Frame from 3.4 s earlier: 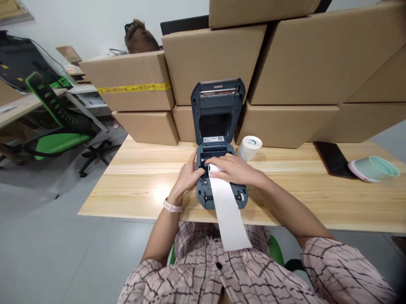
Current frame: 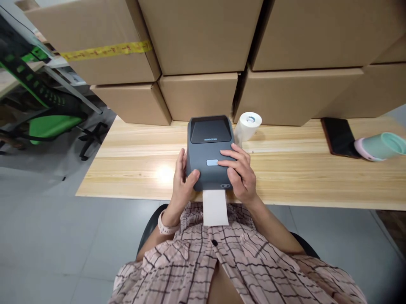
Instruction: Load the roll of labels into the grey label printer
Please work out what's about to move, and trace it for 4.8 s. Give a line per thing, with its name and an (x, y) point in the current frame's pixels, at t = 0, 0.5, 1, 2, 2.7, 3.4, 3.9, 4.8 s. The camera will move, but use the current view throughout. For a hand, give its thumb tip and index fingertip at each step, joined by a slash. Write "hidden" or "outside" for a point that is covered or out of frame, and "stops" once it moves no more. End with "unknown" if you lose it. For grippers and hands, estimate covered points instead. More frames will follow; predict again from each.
grey label printer: (211, 154) (210, 155) (208, 156) (210, 129) stops
small narrow white paper roll: hidden hidden hidden (209, 152) (208, 154) (211, 154) (214, 165) (272, 142)
left hand: (196, 172)/(184, 153) (211, 203)/(200, 220) (172, 174)/(180, 183) (202, 150)/(191, 126) (195, 152)/(184, 124) (197, 151)/(185, 124) stops
right hand: (230, 168)/(216, 166) (231, 168)/(215, 165) (214, 181)/(213, 165) (211, 139)/(208, 142) (206, 149)/(202, 153) (207, 154)/(194, 156) (211, 166)/(197, 165) (264, 146)/(261, 133)

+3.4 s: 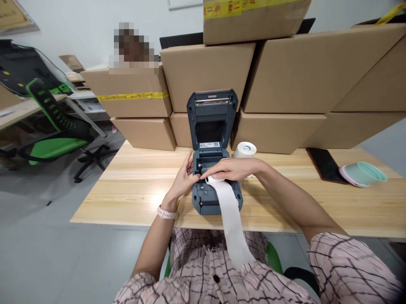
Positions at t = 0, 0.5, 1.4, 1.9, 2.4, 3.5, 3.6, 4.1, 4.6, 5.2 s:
grey label printer: (213, 155) (212, 154) (213, 156) (212, 155) (213, 155) (210, 154) (210, 154) (212, 154) (213, 155) (216, 171)
small narrow white paper roll: (216, 178) (219, 189) (269, 167) stops
large white label roll: (245, 152) (245, 152) (245, 152) (245, 152) (255, 140) (211, 169) stops
left hand: (203, 175)/(191, 150) (202, 175)/(192, 150) (203, 173)/(192, 151) (203, 173)/(191, 151) (201, 174)/(191, 150) (202, 175)/(197, 152) (202, 175)/(198, 152) (202, 174)/(199, 154) (187, 122)/(180, 109) (207, 192)/(212, 178)
right hand: (212, 178)/(200, 180) (217, 189)/(203, 188) (262, 172)/(258, 160) (261, 161)/(258, 141) (253, 138)/(240, 134) (214, 218)/(203, 200) (212, 220)/(204, 201) (206, 226)/(202, 198) (222, 240)/(217, 216) (265, 208)/(261, 189)

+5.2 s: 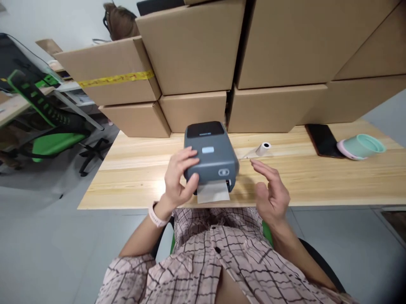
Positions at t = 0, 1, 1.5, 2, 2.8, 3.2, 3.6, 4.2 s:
grey label printer: (209, 154) (209, 161) (209, 160) (210, 162) (207, 142) (206, 138) (208, 136) (210, 140)
large white label roll: (206, 152) (206, 152) (206, 152) (206, 152) (206, 152) (206, 152) (205, 151) (235, 133)
left hand: (196, 172)/(200, 158) (179, 191)/(188, 196) (204, 199)/(200, 214) (189, 186)/(182, 167) (185, 145)/(177, 128) (196, 160)/(187, 136) (193, 160)/(190, 142) (191, 161)/(193, 143)
right hand: (254, 184)/(250, 166) (232, 175)/(217, 168) (226, 179)/(211, 169) (227, 179)/(224, 159) (222, 118)/(228, 82) (208, 85)/(219, 49) (203, 159)/(189, 135) (235, 147)/(215, 104)

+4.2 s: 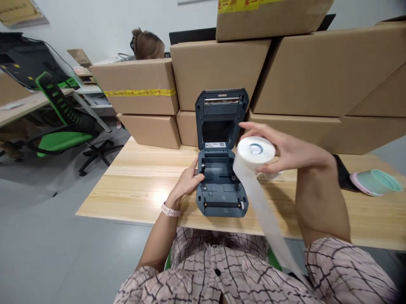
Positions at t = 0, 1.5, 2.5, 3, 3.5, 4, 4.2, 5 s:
grey label printer: (219, 156) (218, 155) (219, 154) (219, 155) (220, 155) (224, 166) (223, 180) (222, 179)
left hand: (202, 177)/(204, 158) (203, 178)/(204, 158) (208, 175)/(203, 157) (211, 174)/(204, 158) (210, 169)/(205, 157) (190, 156)/(193, 152) (199, 173)/(189, 154) (199, 214)/(199, 227)
right hand: (253, 171)/(237, 126) (212, 180)/(207, 172) (220, 205)/(212, 198) (225, 210)/(216, 202) (249, 171)/(245, 151) (277, 128)/(244, 123) (250, 187)/(234, 183) (244, 196)/(231, 191)

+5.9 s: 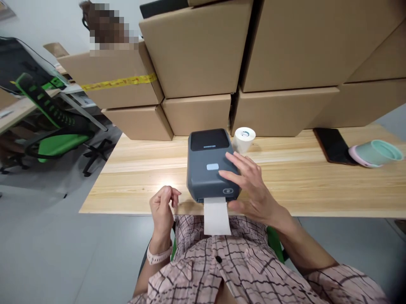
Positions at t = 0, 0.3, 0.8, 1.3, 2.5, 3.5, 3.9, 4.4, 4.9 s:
grey label printer: (211, 165) (209, 157) (210, 139) (209, 141) (210, 150) (210, 141) (206, 134) (208, 138) (208, 139)
small narrow white paper roll: (210, 165) (210, 165) (210, 164) (208, 165) (270, 156) stops
large white label roll: (244, 140) (244, 140) (244, 140) (244, 140) (244, 140) (240, 139) (213, 146) (211, 156) (210, 156)
left hand: (170, 185)/(179, 194) (191, 169)/(183, 155) (202, 163)/(192, 144) (196, 164)/(184, 143) (198, 163)/(187, 143) (198, 163)/(191, 143) (197, 163)/(188, 142) (196, 163)/(187, 141) (197, 163)/(191, 143)
right hand: (227, 202)/(217, 172) (217, 150)/(215, 108) (211, 151)/(202, 150) (211, 167)/(198, 163) (225, 128)/(220, 114) (243, 147)/(236, 133) (217, 159)/(206, 141) (203, 169)/(200, 154) (209, 195)/(200, 181)

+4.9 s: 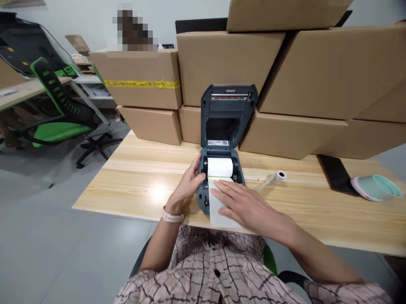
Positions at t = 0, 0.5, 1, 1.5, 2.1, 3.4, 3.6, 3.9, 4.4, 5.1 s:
grey label printer: (221, 151) (222, 153) (222, 152) (228, 157) (226, 177) (224, 178) (225, 179) (226, 178) (233, 158) (221, 147)
left hand: (208, 173)/(203, 152) (208, 171)/(202, 153) (217, 202)/(194, 174) (211, 200)/(188, 174) (209, 190)/(189, 164) (192, 204)/(196, 206) (204, 205)/(197, 182) (202, 208)/(197, 183) (202, 159)/(195, 142) (204, 174)/(202, 159)
right hand: (219, 208)/(210, 192) (218, 211)/(209, 195) (236, 202)/(226, 186) (281, 98)/(247, 94) (254, 220)/(241, 194) (227, 204)/(225, 192) (242, 210)/(242, 182) (252, 216)/(248, 181) (248, 146)/(266, 107) (223, 161)/(218, 135)

